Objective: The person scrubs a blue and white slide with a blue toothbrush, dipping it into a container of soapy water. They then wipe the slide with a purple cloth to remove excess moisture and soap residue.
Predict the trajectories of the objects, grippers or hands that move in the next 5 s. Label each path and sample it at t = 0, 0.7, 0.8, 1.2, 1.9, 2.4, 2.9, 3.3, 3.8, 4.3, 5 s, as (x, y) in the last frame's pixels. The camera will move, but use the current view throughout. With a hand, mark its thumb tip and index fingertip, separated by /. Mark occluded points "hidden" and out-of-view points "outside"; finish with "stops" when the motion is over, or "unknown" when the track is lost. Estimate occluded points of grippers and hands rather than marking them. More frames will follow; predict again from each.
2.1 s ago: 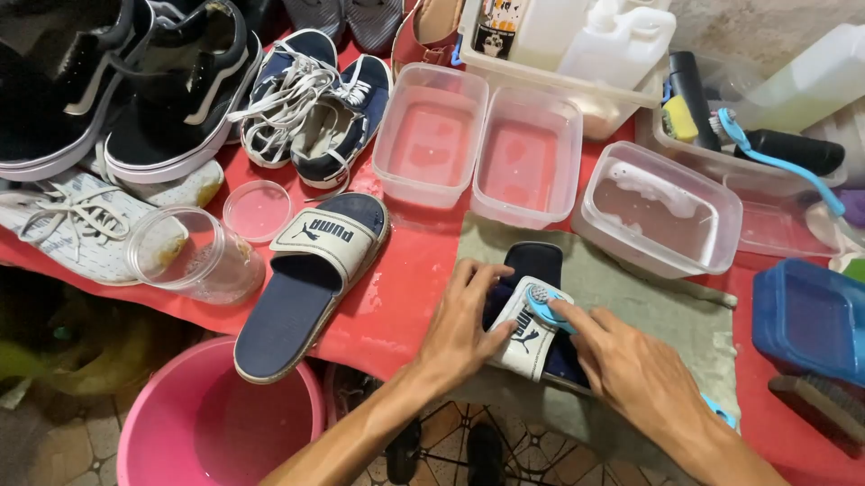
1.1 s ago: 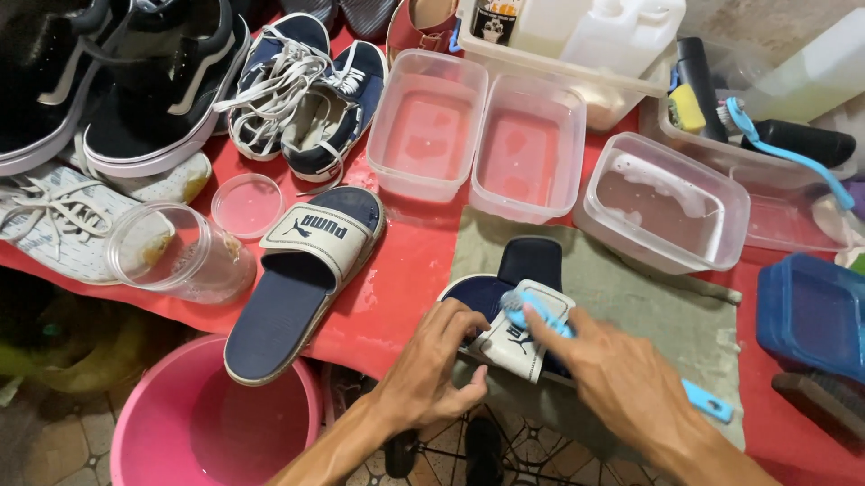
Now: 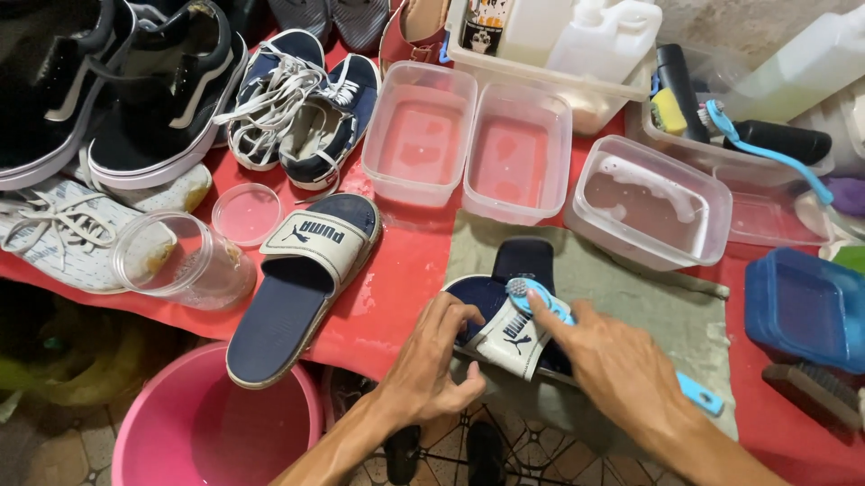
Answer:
light blue long-handled brush: (546, 302) (542, 306) (503, 338) (507, 323) (499, 347) (532, 345) (548, 353) (559, 353) (533, 310) (567, 322) (548, 319)
left hand: (472, 369)/(476, 326) (474, 368)/(479, 322) (475, 367)/(479, 324) (481, 368)/(480, 324) (478, 370)/(480, 316) (508, 383)/(494, 347) stops
right hand: (586, 339)/(535, 290) (589, 342)/(533, 292) (552, 367)/(502, 341) (571, 361)/(509, 321) (551, 381)/(502, 356) (587, 406)/(530, 339) (604, 412)/(542, 347) (601, 408)/(550, 339) (565, 344)/(525, 298) (604, 356)/(573, 326) (574, 345)/(556, 339)

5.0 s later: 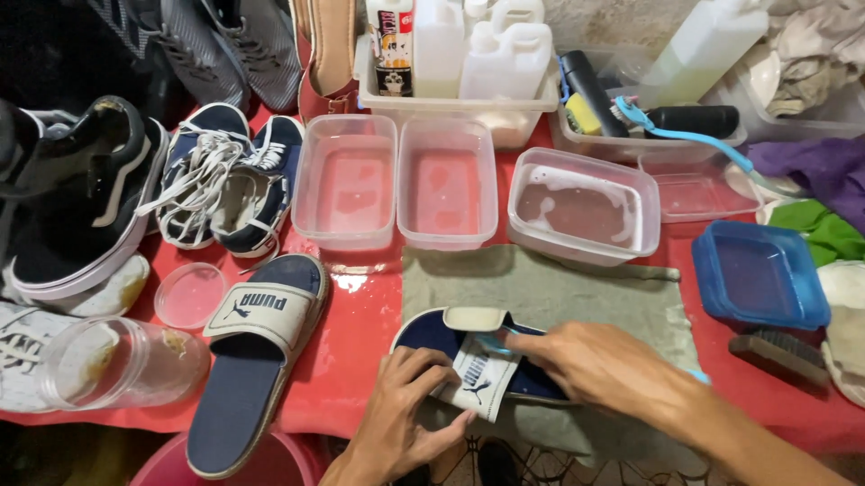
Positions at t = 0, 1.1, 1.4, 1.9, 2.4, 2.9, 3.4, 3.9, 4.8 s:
navy and white Puma slide: (489, 364) (489, 365) (490, 365) (492, 365) (485, 358) (483, 352) (470, 347) (467, 342) (481, 344)
light blue long-handled brush: (508, 340) (534, 364) (519, 388) (523, 376) (540, 331) (518, 317) (494, 334) (481, 353) (493, 383)
left hand: (476, 413)/(457, 386) (471, 411)/(457, 382) (470, 411)/(456, 383) (472, 408)/(457, 380) (467, 398)/(456, 350) (456, 354)/(440, 305) (450, 308)/(439, 296) stops
right hand: (536, 362)/(520, 358) (585, 412)/(522, 352) (570, 446)/(504, 383) (575, 435)/(512, 369) (569, 376)/(550, 329) (542, 349)/(521, 311) (531, 376)/(502, 326) (537, 390)/(480, 346) (553, 447)/(492, 372)

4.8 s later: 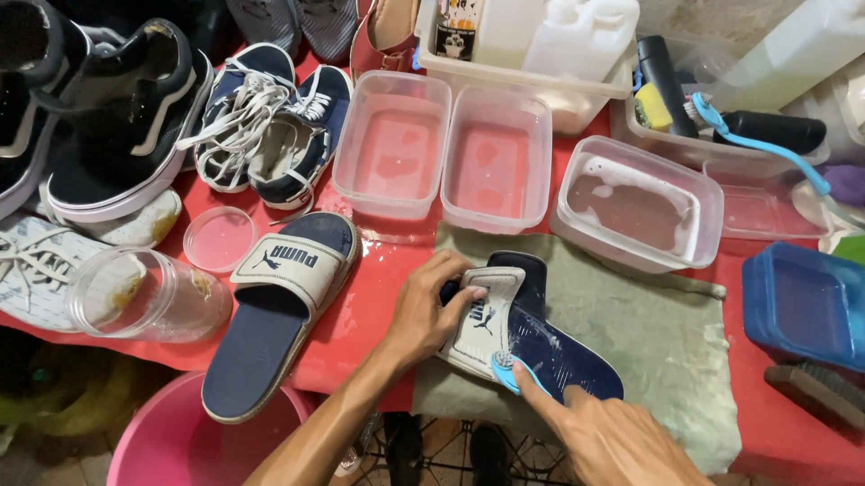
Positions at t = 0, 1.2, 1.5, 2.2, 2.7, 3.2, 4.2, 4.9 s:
navy and white Puma slide: (511, 333) (498, 322) (501, 322) (511, 331) (511, 332) (508, 329) (513, 328) (505, 328)
light blue long-handled brush: (515, 374) (490, 334) (465, 348) (476, 355) (473, 356) (482, 352) (521, 354) (523, 354)
left hand: (485, 290)/(478, 277) (494, 278)/(479, 280) (492, 274)/(478, 279) (494, 274)/(479, 278) (493, 275)/(477, 280) (497, 275)/(476, 280) (488, 270)/(474, 277) (459, 271)/(449, 277)
right hand: (569, 448)/(515, 363) (542, 362)/(473, 318) (525, 380)/(459, 339) (513, 403)/(458, 342) (522, 401)/(458, 341) (534, 390)/(471, 335) (571, 407)/(518, 340) (570, 412)/(520, 341)

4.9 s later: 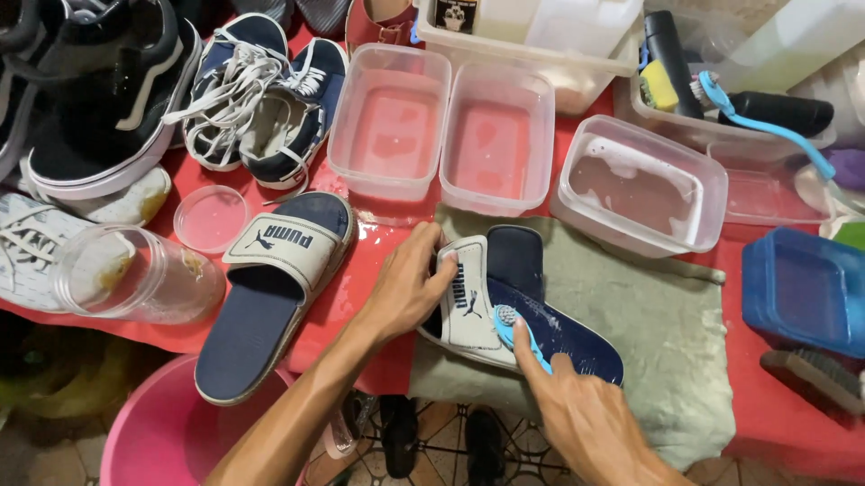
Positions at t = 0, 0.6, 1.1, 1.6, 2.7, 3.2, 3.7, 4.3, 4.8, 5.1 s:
navy and white Puma slide: (503, 311) (505, 314) (504, 316) (509, 314) (505, 316) (512, 338) (511, 340) (524, 341) (507, 347) (493, 351)
light blue long-handled brush: (522, 337) (520, 353) (499, 308) (512, 333) (538, 322) (532, 342) (537, 328) (603, 306) (551, 298) (545, 314)
left hand: (456, 254)/(446, 260) (455, 254)/(444, 264) (454, 255)/(447, 262) (457, 258)/(447, 268) (469, 265)/(462, 284) (494, 319)/(482, 295) (492, 319)/(478, 300) (475, 310)/(478, 283) (470, 330)/(479, 275) (493, 318)/(498, 276)
right hand: (568, 394)/(518, 324) (564, 398)/(509, 335) (536, 352)/(493, 294) (552, 380)/(505, 316) (620, 424)/(544, 307) (577, 391)/(537, 332) (596, 379)/(537, 317) (617, 333)/(598, 286) (546, 318)/(535, 272) (542, 333)/(527, 287)

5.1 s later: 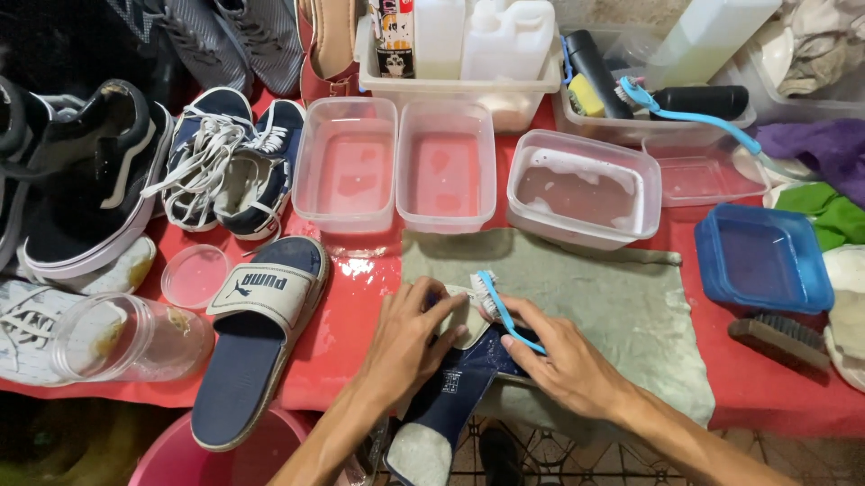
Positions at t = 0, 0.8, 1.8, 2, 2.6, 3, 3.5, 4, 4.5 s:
navy and white Puma slide: (468, 362) (493, 345) (493, 341) (498, 338) (495, 333) (497, 338) (494, 341) (483, 342) (483, 343)
light blue long-handled brush: (506, 319) (648, 190) (608, 221) (709, 182) (706, 185) (713, 165) (512, 297) (483, 294) (505, 317)
left hand: (464, 330)/(463, 290) (467, 334)/(466, 304) (464, 336)/(475, 313) (459, 336)/(466, 314) (451, 325)/(459, 311) (464, 339)/(470, 313) (474, 346)/(473, 323) (473, 345)/(469, 322) (475, 349)/(456, 329)
right hand: (504, 337)/(487, 297) (624, 188)/(632, 213) (642, 244)/(604, 213) (727, 203)/(701, 179) (689, 178)/(681, 182) (732, 188)/(717, 174) (563, 331)/(516, 296) (523, 324)/(486, 297) (557, 341)/(508, 324)

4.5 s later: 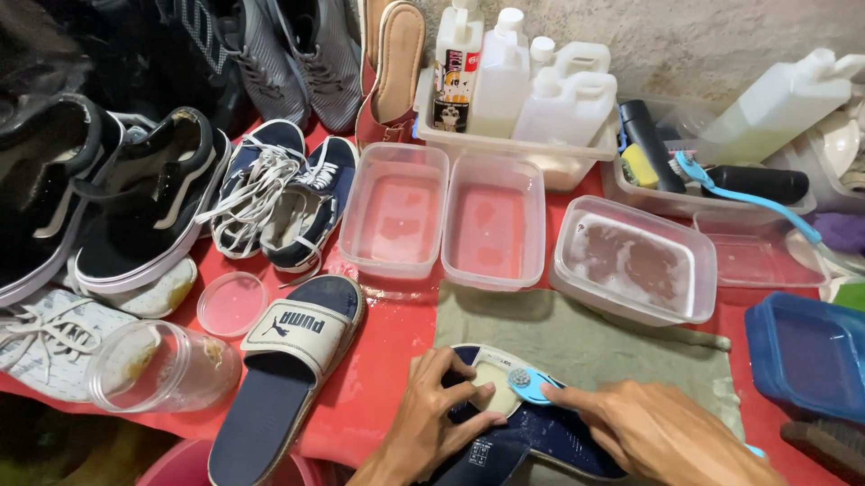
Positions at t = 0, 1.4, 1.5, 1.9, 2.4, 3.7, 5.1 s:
navy and white Puma slide: (516, 414) (505, 423) (496, 424) (501, 430) (505, 428) (513, 425) (505, 425)
light blue long-handled brush: (541, 387) (610, 386) (604, 383) (592, 358) (615, 353) (644, 394) (631, 465)
right hand: (596, 423)/(542, 394) (535, 394)/(505, 349) (499, 386)/(499, 347) (493, 370)/(485, 352) (513, 378)/(511, 366) (552, 394)/(545, 378) (520, 447)/(519, 405)

